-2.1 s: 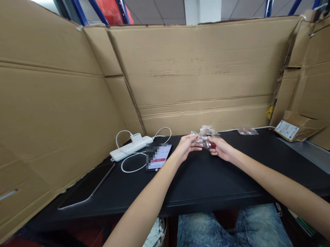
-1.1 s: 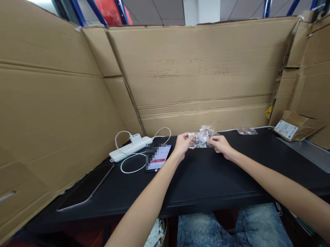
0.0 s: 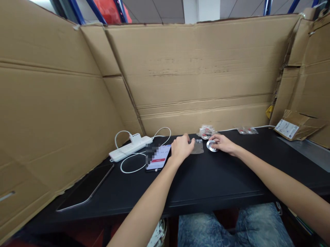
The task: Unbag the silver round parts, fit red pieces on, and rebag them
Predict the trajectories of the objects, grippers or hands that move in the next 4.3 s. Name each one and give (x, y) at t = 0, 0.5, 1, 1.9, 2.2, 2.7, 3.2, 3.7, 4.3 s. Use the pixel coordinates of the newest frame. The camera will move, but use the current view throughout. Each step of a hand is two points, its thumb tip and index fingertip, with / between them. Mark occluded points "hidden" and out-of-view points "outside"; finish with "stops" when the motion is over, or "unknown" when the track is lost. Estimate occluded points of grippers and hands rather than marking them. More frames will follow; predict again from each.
silver round disc: hidden (203, 145) (202, 144) (201, 147) (207, 149) stops
silver round disc: (211, 145) (213, 145) (215, 146) (218, 146) stops
left hand: (195, 139)/(191, 142) (202, 143)/(203, 145) (201, 142)/(201, 142) (200, 144)/(201, 144) (204, 148)/(205, 147) stops
right hand: (210, 148)/(209, 141) (211, 145)/(210, 141) (210, 145)/(209, 144) (213, 134)/(218, 142) (216, 140)/(217, 141) (220, 143)/(218, 144) (220, 148)/(220, 148) (220, 145)/(219, 150) (224, 139)/(222, 139)

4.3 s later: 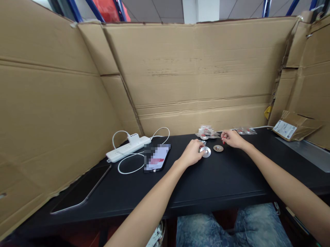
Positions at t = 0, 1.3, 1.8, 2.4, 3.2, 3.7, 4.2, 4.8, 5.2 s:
silver round disc: (206, 152) (203, 142) (205, 143) (206, 143) (205, 144) (204, 145) (203, 146) stops
small red piece: (223, 139) (211, 137) (207, 143) (207, 143) hidden hidden (205, 143) stops
left hand: (204, 151)/(206, 149) (205, 144)/(206, 144) (208, 147)/(209, 145) (208, 147)/(210, 145) (209, 147)/(209, 148) (208, 145)/(205, 148) (204, 146)/(203, 149) (202, 146)/(201, 148) (201, 144)/(200, 147)
right hand: (223, 139)/(222, 139) (213, 138)/(211, 139) (209, 143)/(208, 144) (209, 144)/(207, 146) (208, 145)/(208, 149) (207, 145)/(205, 149) (206, 146)/(204, 147) (204, 150)/(200, 141) (203, 149)/(204, 139)

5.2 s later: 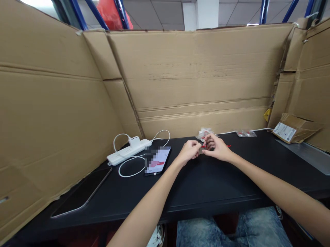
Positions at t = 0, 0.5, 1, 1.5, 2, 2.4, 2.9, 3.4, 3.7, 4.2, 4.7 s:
small clear plastic bag: (197, 152) (197, 152) (192, 146) (194, 145) (194, 146) (191, 145) (187, 145) (184, 145) stops
silver round disc: (202, 149) (203, 149) (208, 149) stops
silver round disc: (218, 151) (218, 151) (218, 151) (218, 151) (218, 151) (218, 151) (216, 151) (207, 152) (204, 149) stops
small red piece: (204, 145) (209, 146) (209, 149) (209, 151) (209, 151) (209, 151) (209, 151) hidden hidden hidden hidden
small red piece: (229, 145) (229, 145) (229, 145) (227, 146) (225, 144) (217, 144) (215, 146) (206, 144) (212, 136) (208, 141) (206, 146)
left hand: (201, 147)/(200, 150) (199, 151)/(202, 149) (195, 150)/(190, 149) (195, 149)/(192, 149) (196, 149)/(196, 150) (198, 148)/(198, 149) (199, 147)/(198, 149) (206, 149)/(206, 148) (203, 147)/(203, 147) stops
right hand: (203, 152)/(204, 142) (208, 152)/(204, 142) (206, 154)/(204, 146) (226, 145)/(225, 145) (223, 145)/(224, 144) (219, 145)/(217, 146) (216, 149)/(214, 148) (206, 147)/(206, 145) (210, 139)/(211, 138) (207, 144)/(208, 142) (207, 149)/(204, 149)

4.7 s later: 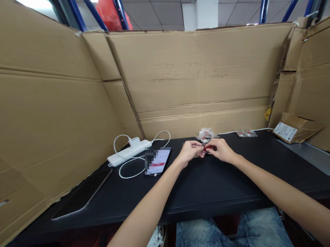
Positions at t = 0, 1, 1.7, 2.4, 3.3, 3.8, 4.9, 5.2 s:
left hand: (205, 148)/(203, 147) (208, 148)/(207, 147) (209, 149)/(207, 145) (209, 147)/(207, 143) (208, 148)/(209, 143) (207, 144)/(206, 149) (209, 148)/(210, 143) (207, 145)/(206, 145)

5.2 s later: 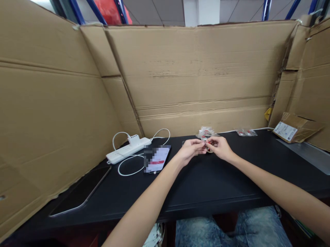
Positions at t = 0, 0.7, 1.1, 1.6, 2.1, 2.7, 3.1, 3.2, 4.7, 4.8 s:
silver round disc: (209, 150) (209, 150) (209, 150) (209, 150) (209, 150) (205, 148) (204, 147) (204, 146) (200, 145) (201, 142)
silver round disc: (205, 143) (202, 144) (202, 143) (205, 145) (216, 139) (211, 148) (208, 147) (207, 145) (205, 143) (205, 141)
small red piece: hidden hidden hidden hidden (210, 150) (206, 150) (204, 150) hidden (200, 146) (200, 144)
small red piece: hidden (206, 143) (205, 144) (214, 141) (221, 139) (212, 148) hidden hidden hidden hidden
left hand: (207, 144)/(206, 144) (204, 145)/(202, 143) (203, 144)/(200, 142) (204, 145)/(203, 143) (207, 150)/(208, 142) (204, 151)/(204, 148) (204, 147)/(205, 148) (204, 145)/(205, 147) (208, 149)/(206, 143) (207, 146)/(204, 141)
right hand: (205, 145)/(205, 145) (204, 147)/(204, 143) (204, 148)/(204, 138) (206, 147)/(204, 145) (214, 140)/(213, 139) (207, 154)/(204, 149) (207, 147)/(205, 150) (206, 146)/(204, 147) (206, 143)/(205, 143) (207, 141)/(206, 140)

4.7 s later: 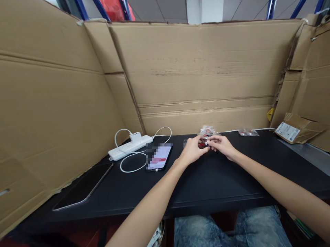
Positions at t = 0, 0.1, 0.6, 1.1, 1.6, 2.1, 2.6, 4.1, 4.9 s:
silver round disc: (203, 143) (203, 141) (207, 139) (207, 139) (207, 137) (207, 136) (208, 136) (207, 138) (204, 140)
left hand: (210, 148)/(208, 142) (209, 144)/(206, 140) (210, 143)/(207, 139) (209, 141)/(209, 136) (209, 140)/(211, 133) (208, 139)/(210, 131) (210, 140)/(211, 131) (209, 141)/(212, 132) (206, 138)/(205, 139)
right hand: (208, 142)/(207, 141) (209, 140)/(208, 138) (209, 141)/(211, 143) (211, 142)/(211, 143) (212, 137)/(210, 135) (212, 136)/(209, 134) (212, 138)/(209, 135) (211, 135)/(209, 140) (206, 141)/(205, 143)

